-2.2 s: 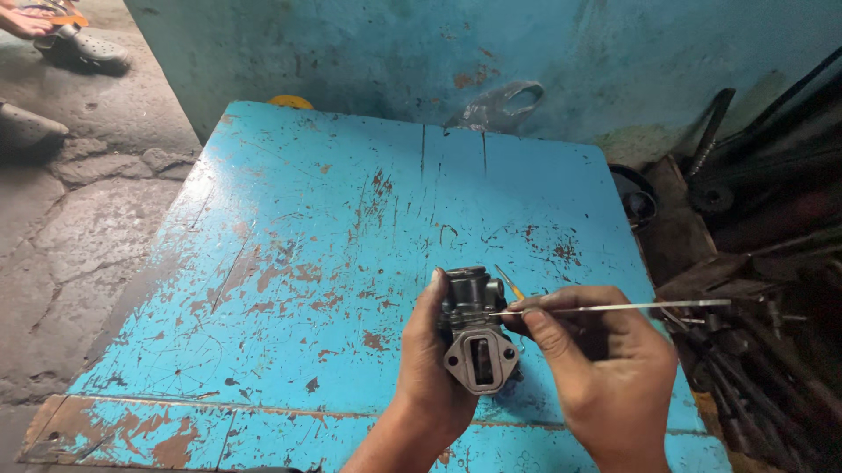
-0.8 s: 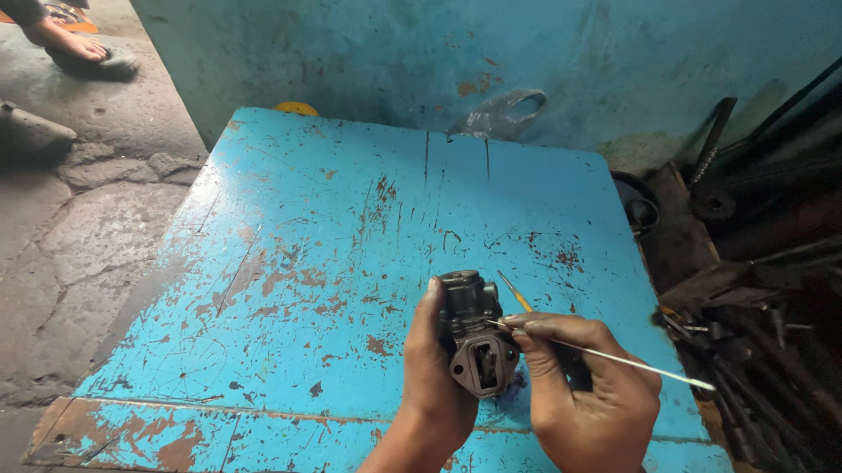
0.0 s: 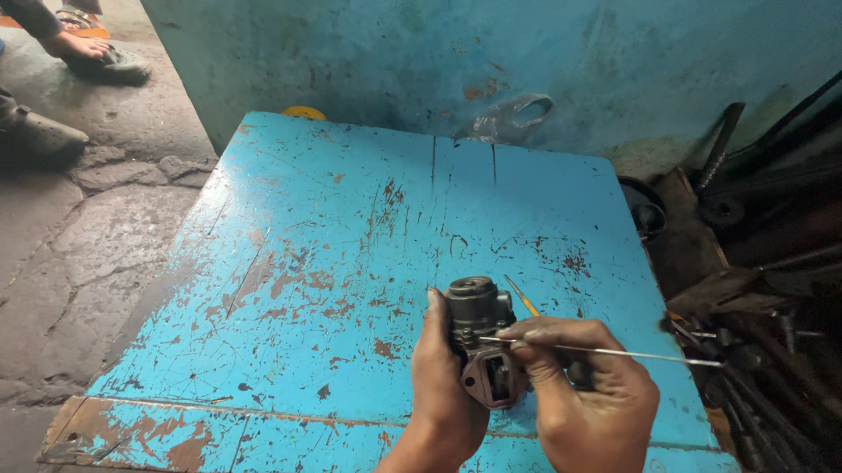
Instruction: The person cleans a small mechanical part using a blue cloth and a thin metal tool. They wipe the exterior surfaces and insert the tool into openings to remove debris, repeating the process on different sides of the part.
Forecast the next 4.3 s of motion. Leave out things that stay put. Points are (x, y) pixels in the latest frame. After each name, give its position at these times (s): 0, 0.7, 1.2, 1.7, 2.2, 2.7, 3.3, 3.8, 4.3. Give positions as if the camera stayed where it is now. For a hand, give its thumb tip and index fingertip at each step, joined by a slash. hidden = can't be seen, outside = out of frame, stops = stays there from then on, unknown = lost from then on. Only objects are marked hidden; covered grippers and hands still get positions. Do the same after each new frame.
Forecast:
dark metal pump part with flange: (484, 342) (486, 343) (486, 345) (488, 343) (484, 341) (481, 343) (442, 315) (443, 316) (462, 326)
thin metal rod tool: (600, 351) (609, 370) (588, 347) (614, 368) (621, 359) (596, 357) (587, 306) (543, 355) hidden
crumpled blue cloth: hidden hidden hidden hidden hidden (520, 378) (520, 378) (520, 378) (522, 346)
left hand: (427, 298)/(485, 299) (429, 301)/(487, 301) (434, 301)/(486, 302) (432, 300)/(490, 302) (427, 300)/(479, 299) (428, 304)/(481, 300) (391, 282)/(438, 273) (394, 283)/(440, 272) (415, 279)/(460, 281)
right hand: (523, 341)/(527, 338) (529, 338)/(537, 345) (513, 347)/(514, 344) (531, 335)/(536, 342) (534, 331)/(540, 336) (519, 335)/(525, 336) (566, 325)/(568, 320) (562, 399)/(573, 386) (523, 346)/(507, 321)

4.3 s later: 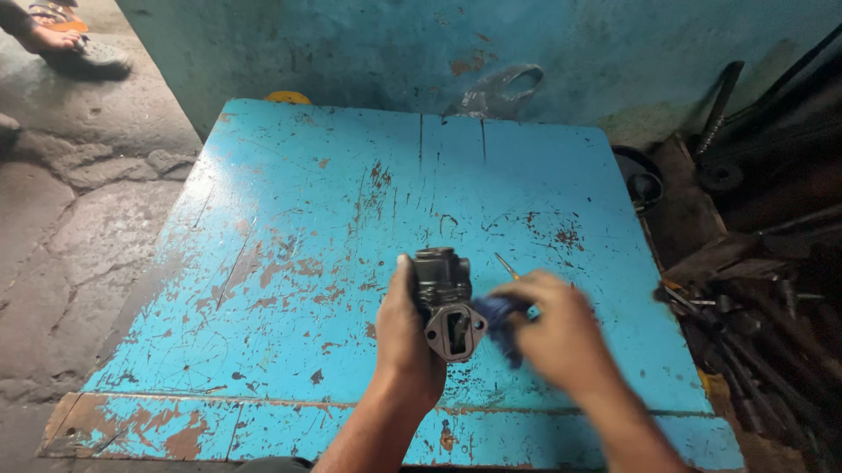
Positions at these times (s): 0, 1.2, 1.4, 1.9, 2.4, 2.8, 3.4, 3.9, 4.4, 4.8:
dark metal pump part with flange: (447, 302) (476, 357) (478, 351) (449, 334) (455, 341) (463, 322) (440, 303) (442, 309) (448, 322) (467, 336)
thin metal rod tool: hidden hidden hidden hidden hidden (543, 320) (543, 320) (527, 329) (560, 290) (572, 267)
crumpled blue cloth: (501, 319) (537, 365) (540, 377) (486, 375) (493, 387) (548, 382) (474, 391) stops
left hand: (397, 258)/(443, 257) (454, 289)/(484, 306) (449, 283)/(475, 297) (416, 271)/(453, 291) (435, 275)/(462, 296) (429, 259)/(481, 273) (391, 249)/(443, 245) (393, 255)/(446, 255) (408, 272)/(457, 277) (421, 279)/(478, 288)
right hand: (511, 319)/(494, 294) (507, 354)/(503, 337) (518, 360)/(513, 342) (477, 373)/(440, 322) (493, 370)/(470, 331) (550, 370)/(540, 363) (561, 312)/(567, 303) (526, 355)/(546, 353) (556, 335)/(558, 335) (556, 301)/(567, 283)

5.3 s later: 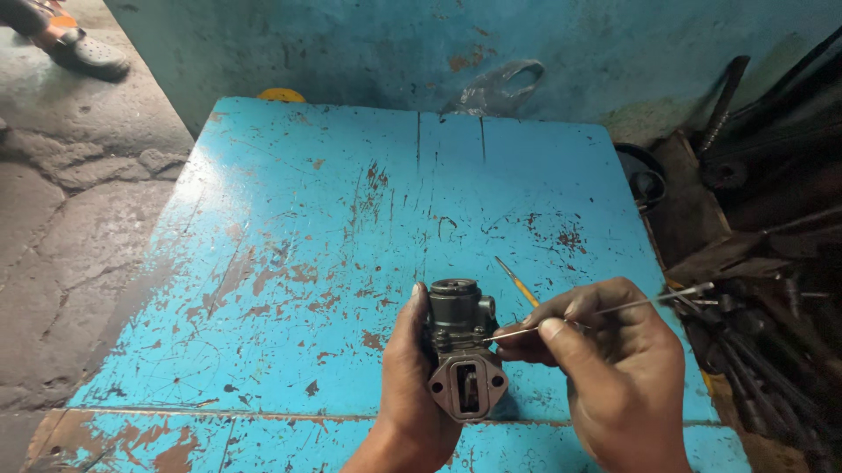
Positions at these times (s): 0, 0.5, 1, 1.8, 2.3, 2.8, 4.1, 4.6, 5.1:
dark metal pump part with flange: (463, 348) (456, 343) (461, 331) (463, 340) (466, 341) (465, 340) (414, 320) (437, 329) (468, 337)
thin metal rod tool: (597, 313) (597, 342) (589, 354) (586, 388) (630, 404) (659, 404) (511, 346) (556, 333) (642, 355)
crumpled blue cloth: (474, 406) (474, 406) (474, 406) (474, 406) (474, 406) (474, 406) (474, 406) (464, 402) (515, 434)
left hand: (410, 292)/(470, 301) (405, 291)/(467, 301) (397, 285)/(460, 289) (402, 290)/(460, 286) (409, 290)/(458, 286) (400, 289)/(462, 282) (360, 280)/(397, 285) (390, 288)/(430, 301) (416, 296)/(454, 296)
right hand: (558, 325)/(568, 313) (536, 342)/(546, 335) (543, 328)/(552, 321) (534, 334)/(540, 322) (538, 334)/(550, 319) (543, 332)/(553, 323) (483, 377)/(481, 359) (486, 337)/(479, 333) (525, 330)/(512, 315)

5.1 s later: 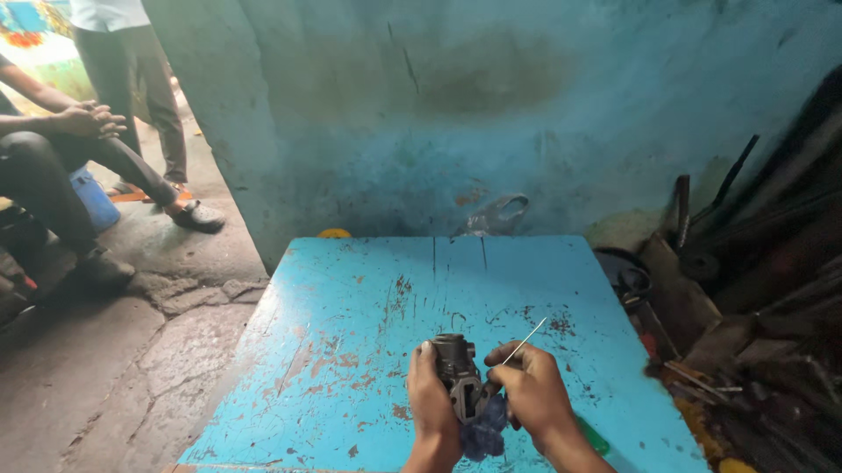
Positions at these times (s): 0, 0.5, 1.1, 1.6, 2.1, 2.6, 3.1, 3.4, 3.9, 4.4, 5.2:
dark metal pump part with flange: (459, 376) (442, 350) (451, 368) (457, 375) (498, 391) (530, 412) (506, 390) (506, 389) (479, 359) (454, 344) (472, 366)
thin metal rod tool: (518, 348) (581, 358) (506, 385) (570, 337) hidden hidden hidden hidden hidden hidden (568, 352)
crumpled blue cloth: (484, 427) (481, 390) (486, 385) (524, 350) (534, 340) (547, 339) (551, 339) (549, 340) (595, 315) (488, 454) (470, 424)
left hand: (425, 348)/(450, 350) (404, 329)/(442, 323) (412, 341)/(448, 341) (412, 336)/(464, 345) (468, 357)/(503, 372) outside/(521, 362) (529, 420)/(506, 361) (529, 416)/(505, 363) (504, 379)/(474, 331) (477, 360)/(451, 325) (504, 384)/(480, 337)
right hand: (497, 371)/(490, 364) (553, 330)/(529, 329) (489, 406)/(479, 368) (534, 354)/(528, 321) (548, 341)/(545, 317) (557, 335)/(555, 322) (563, 336)/(559, 324) (560, 338)/(555, 324) (604, 314)/(606, 301) (470, 441)/(485, 427) (530, 354)/(525, 348)

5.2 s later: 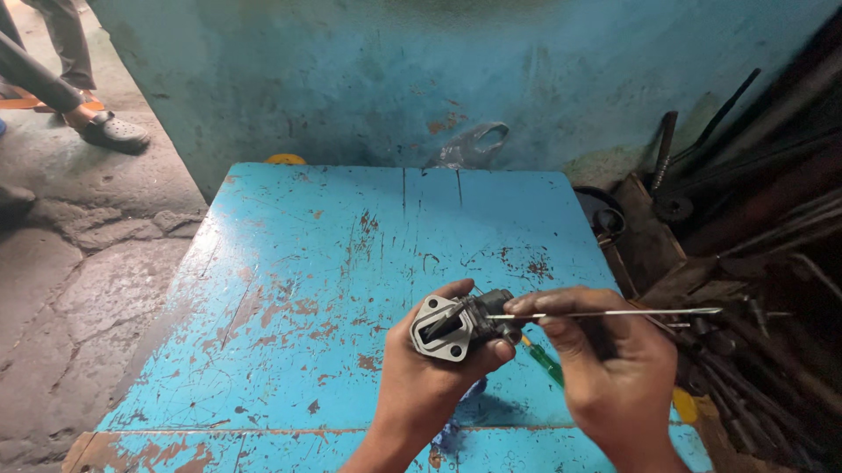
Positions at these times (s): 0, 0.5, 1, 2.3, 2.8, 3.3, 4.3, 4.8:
dark metal pump part with flange: (463, 325) (457, 320) (452, 319) (436, 308) (428, 290) (434, 315) (440, 313) (446, 315)
thin metal rod tool: (603, 313) (541, 379) (524, 407) (493, 309) (504, 320) (581, 388) (528, 398) (534, 403)
crumpled blue cloth: (460, 410) (460, 410) (460, 410) (450, 370) (450, 349) hidden hidden hidden
left hand: (509, 350)/(471, 287) (495, 338)/(460, 283) (487, 337)/(452, 282) (440, 293)/(442, 302) (428, 280)/(437, 288) (477, 334)/(440, 275) (483, 328)/(449, 277) (484, 335)/(456, 279)
right hand: (548, 315)/(541, 306) (499, 348)/(508, 346) (483, 357)/(485, 341) (476, 342)/(460, 333) (467, 334)/(458, 329) (493, 381)/(504, 372) (507, 378)/(507, 371) (506, 373)/(504, 362)

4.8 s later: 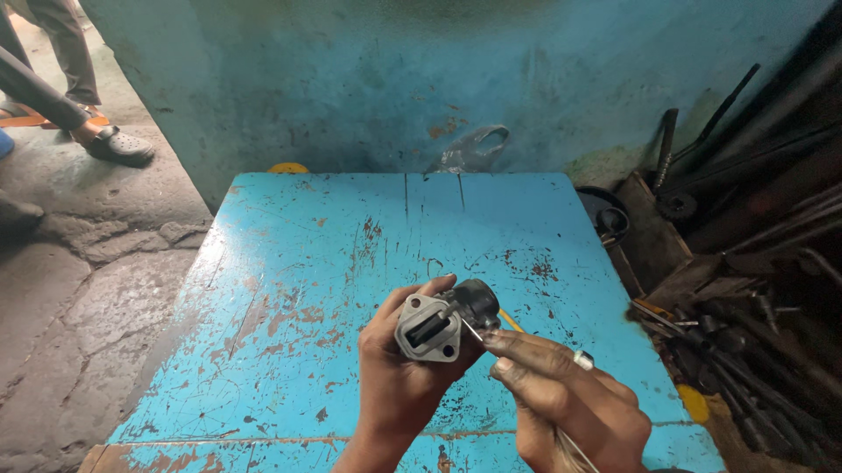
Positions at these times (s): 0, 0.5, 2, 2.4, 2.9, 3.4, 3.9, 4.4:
dark metal pump part with flange: (446, 319) (454, 328) (453, 328) (462, 322) (463, 329) (487, 338) (485, 339) (481, 346)
thin metal rod tool: (533, 403) (538, 408) (537, 409) (540, 397) (545, 386) (614, 343) (598, 314) (579, 320)
left hand: (484, 338)/(454, 284) (489, 346)/(468, 297) (489, 353)/(459, 287) (495, 352)/(452, 258) (501, 363)/(457, 267) (497, 364)/(479, 284) (494, 368)/(481, 279) (500, 374)/(486, 284)
right hand: (505, 375)/(502, 364) (499, 358)/(501, 358) (499, 359)/(506, 359) (507, 366)/(519, 369) (517, 359)/(524, 360) (578, 312)/(569, 295) (534, 319)/(525, 302) (511, 351)/(504, 321)

